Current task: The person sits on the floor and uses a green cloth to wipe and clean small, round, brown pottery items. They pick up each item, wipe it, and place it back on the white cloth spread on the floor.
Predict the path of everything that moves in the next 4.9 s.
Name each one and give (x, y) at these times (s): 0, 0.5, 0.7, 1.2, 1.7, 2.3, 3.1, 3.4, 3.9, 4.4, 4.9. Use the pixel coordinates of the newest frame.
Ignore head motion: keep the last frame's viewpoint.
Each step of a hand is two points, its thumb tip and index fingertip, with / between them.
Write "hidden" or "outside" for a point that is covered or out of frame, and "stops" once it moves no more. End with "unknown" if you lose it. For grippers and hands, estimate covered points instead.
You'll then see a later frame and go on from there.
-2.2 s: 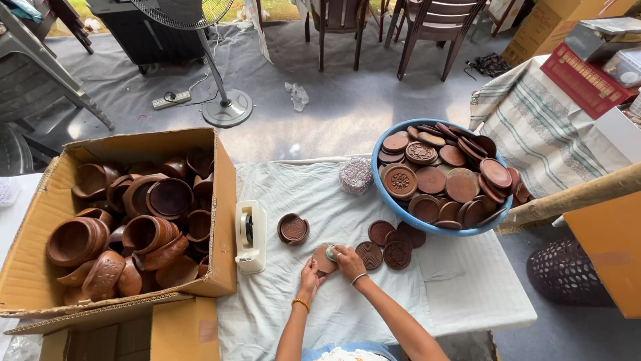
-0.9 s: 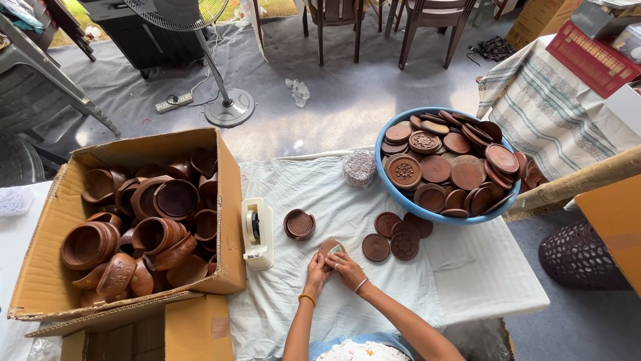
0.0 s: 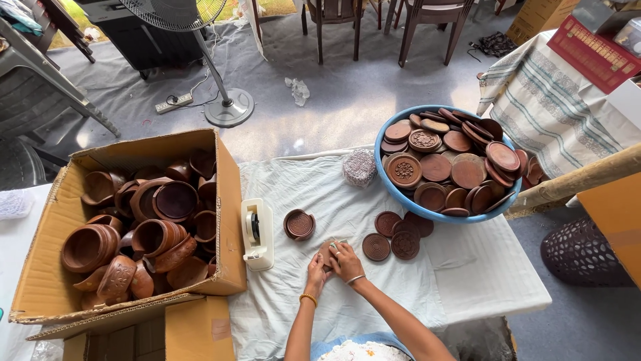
left hand: (320, 251)/(327, 246) (320, 251)/(327, 246) (317, 252)/(325, 248) (336, 262)/(328, 245) (336, 261)/(332, 250) (335, 260)/(329, 247) (334, 263)/(332, 253) (337, 263)/(333, 249) (337, 261)/(336, 259) stops
right hand: (331, 258)/(330, 246) (329, 254)/(327, 251) (335, 260)/(328, 253) (337, 251)/(327, 241) (328, 248)/(321, 242) (327, 244)/(321, 236) (327, 255)/(316, 246) (339, 245)/(337, 234) (333, 243)/(329, 233) (330, 246)/(323, 234) (328, 260)/(314, 252)

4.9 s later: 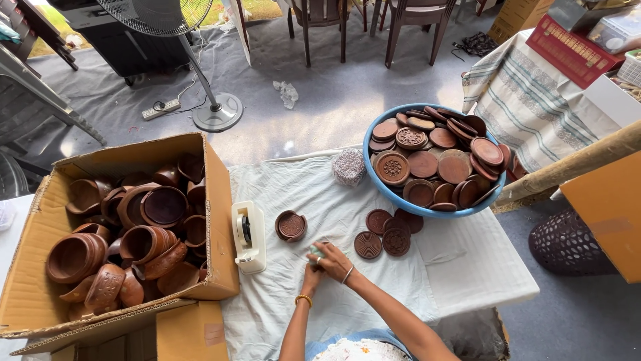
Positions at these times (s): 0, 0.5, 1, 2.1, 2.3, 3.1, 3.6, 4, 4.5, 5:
green cloth: (316, 253) (322, 243) (317, 248) (312, 253) (314, 249) (318, 253) (322, 247) stops
right hand: (320, 262)/(306, 255) (323, 244)/(320, 236) (318, 251)/(311, 239) (319, 259)/(305, 248) (314, 252)/(309, 244) (323, 261)/(310, 251) (323, 254)/(314, 242) (322, 244)/(327, 242) (323, 246)/(325, 240) (322, 254)/(316, 243)

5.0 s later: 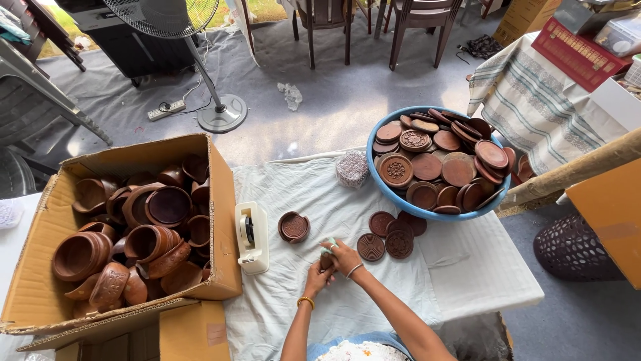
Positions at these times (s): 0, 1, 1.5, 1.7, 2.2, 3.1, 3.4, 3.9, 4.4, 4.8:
green cloth: (329, 246) (327, 260) (326, 256) (330, 244) (326, 244) (334, 248) (327, 258) (324, 258) (324, 250) (333, 242)
left hand: (334, 265)/(334, 265) (318, 255)/(327, 255) (318, 254)/(327, 257) (317, 254)/(325, 256) (318, 253)/(325, 253) (318, 253)/(325, 253) (318, 253)/(326, 249) stops
right hand: (326, 253)/(321, 243) (329, 265)/(325, 259) (324, 265)/(322, 260) (328, 249)/(328, 246) (326, 247)/(323, 240) (338, 252)/(331, 244) (332, 266)/(321, 256) (332, 267)/(322, 257) (327, 257)/(318, 241) (335, 241)/(329, 236)

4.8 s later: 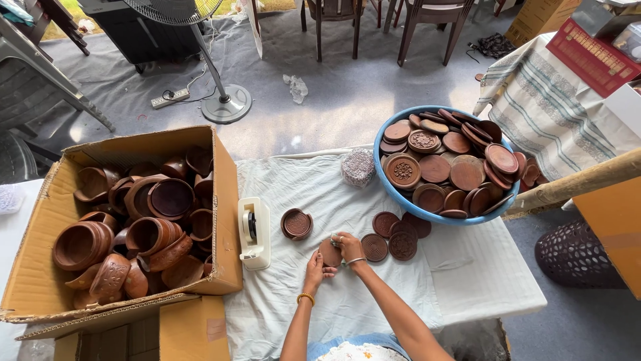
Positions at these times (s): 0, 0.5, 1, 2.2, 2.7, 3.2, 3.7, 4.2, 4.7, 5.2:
green cloth: (335, 242) (326, 242) (332, 247) (340, 259) (328, 260) (328, 253) (335, 240) (338, 247) (328, 256) (326, 248)
right hand: (338, 242)/(332, 235) (325, 247)/(322, 237) (337, 250)/(328, 239) (345, 263)/(337, 252) (333, 268)/(323, 255) (330, 258)/(325, 252) (337, 245)/(335, 240) (341, 250)/(336, 247) (331, 259)/(325, 252) (330, 251)/(325, 245)

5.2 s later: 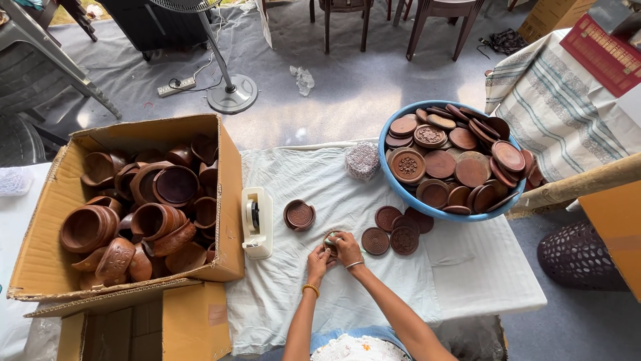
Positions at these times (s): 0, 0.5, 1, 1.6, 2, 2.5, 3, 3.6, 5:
green cloth: (330, 240) (344, 258) (351, 263) (351, 264) (350, 262) (369, 233) (347, 250) (341, 252) (327, 254)
round brown carved coaster: (333, 245) (338, 244) (296, 224) (295, 215) (294, 215) (301, 217) stops
round dark brown coaster: (376, 241) (376, 241) (376, 241) (376, 241) (376, 241) (372, 240) (345, 255) (340, 249) (330, 249)
left hand: (329, 247)/(330, 242) (328, 247)/(329, 243) (291, 231)/(290, 231) (298, 227)/(290, 221) (312, 238)/(300, 225) (341, 254)/(336, 242) (336, 243)/(343, 260) (331, 241)/(340, 245) (332, 256)/(329, 247)
right hand: (335, 243)/(330, 237) (350, 264)/(341, 259) (353, 266)/(350, 259) (352, 267)/(349, 259) (350, 266)/(347, 259) (365, 245)/(374, 228) (341, 260)/(352, 241) (339, 262)/(336, 254) (331, 256)/(331, 249)

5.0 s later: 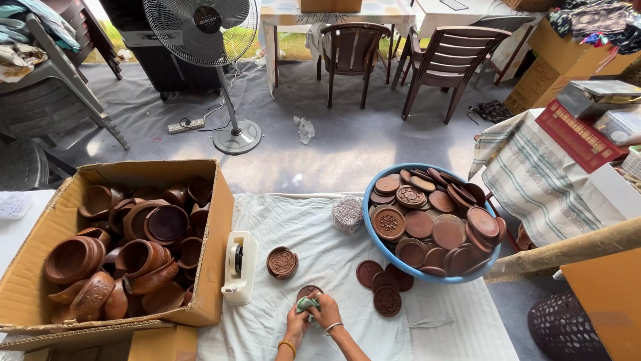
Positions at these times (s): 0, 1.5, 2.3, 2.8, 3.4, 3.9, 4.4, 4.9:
green cloth: (306, 303) (320, 286) (322, 288) (329, 298) (321, 298) (330, 295) (325, 304) (323, 300)
round dark brown coaster: (309, 298) (317, 294) (319, 300) stops
left hand: (311, 305)/(310, 295) (321, 301)/(316, 292) (322, 306)/(317, 297) (325, 311)/(321, 300) (323, 313)/(318, 301) (324, 317)/(318, 307) (318, 310)/(319, 301) (320, 308)/(319, 297)
right hand: (310, 306)/(310, 298) (324, 287)/(324, 281) (324, 296)/(323, 289) (334, 301)/(332, 293) (324, 297)/(322, 283) (331, 292)/(330, 282) (323, 295)/(319, 287) (326, 300)/(321, 286)

